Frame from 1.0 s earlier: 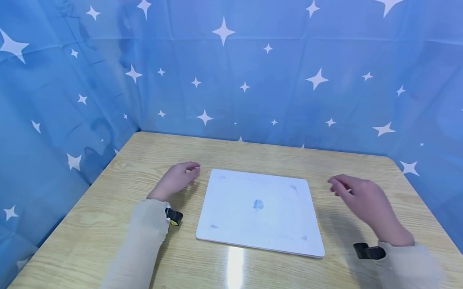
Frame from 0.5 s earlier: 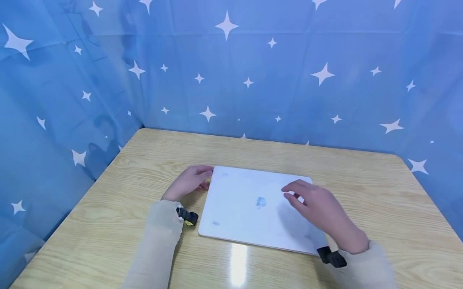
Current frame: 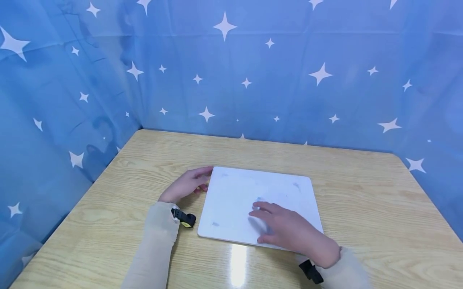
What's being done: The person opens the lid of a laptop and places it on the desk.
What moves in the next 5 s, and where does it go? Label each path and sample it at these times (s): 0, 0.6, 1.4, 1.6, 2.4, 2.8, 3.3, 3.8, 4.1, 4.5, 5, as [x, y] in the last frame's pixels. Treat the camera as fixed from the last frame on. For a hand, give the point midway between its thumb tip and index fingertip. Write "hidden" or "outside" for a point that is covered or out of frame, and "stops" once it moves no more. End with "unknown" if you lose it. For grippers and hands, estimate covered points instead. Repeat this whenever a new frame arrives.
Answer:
left hand: [216, 173] [217, 175] [217, 176] [217, 176] [217, 176] [215, 180] [214, 180] [215, 183] [216, 186] [215, 189] [215, 193]

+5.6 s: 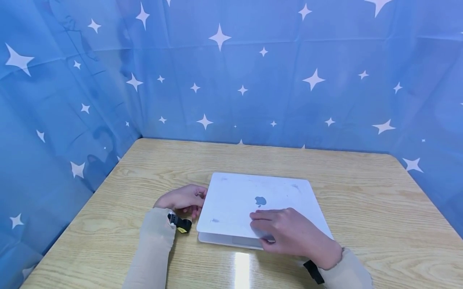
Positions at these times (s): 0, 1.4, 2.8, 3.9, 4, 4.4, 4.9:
right hand: [263, 232] [260, 217] [262, 219] [270, 204] [270, 203] [269, 203] [269, 192]

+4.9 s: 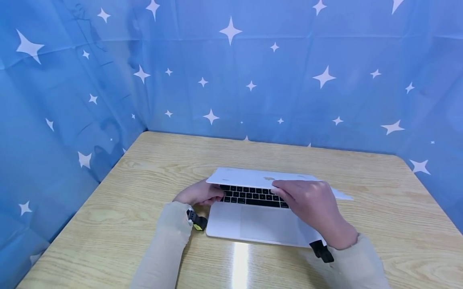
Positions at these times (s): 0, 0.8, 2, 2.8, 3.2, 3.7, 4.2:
silver laptop: [268, 201] [266, 200] [268, 190] [269, 185] stops
right hand: [279, 189] [279, 177] [280, 149] [279, 133] [279, 129] stops

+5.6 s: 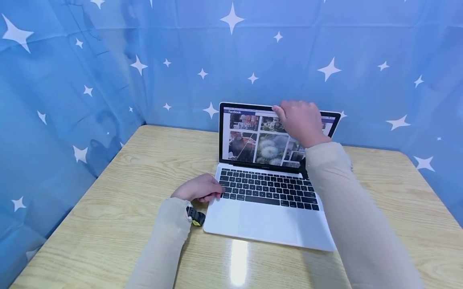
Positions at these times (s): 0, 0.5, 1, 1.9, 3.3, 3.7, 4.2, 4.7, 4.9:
right hand: [287, 114] [286, 115] [282, 111] [282, 109] [282, 107] stops

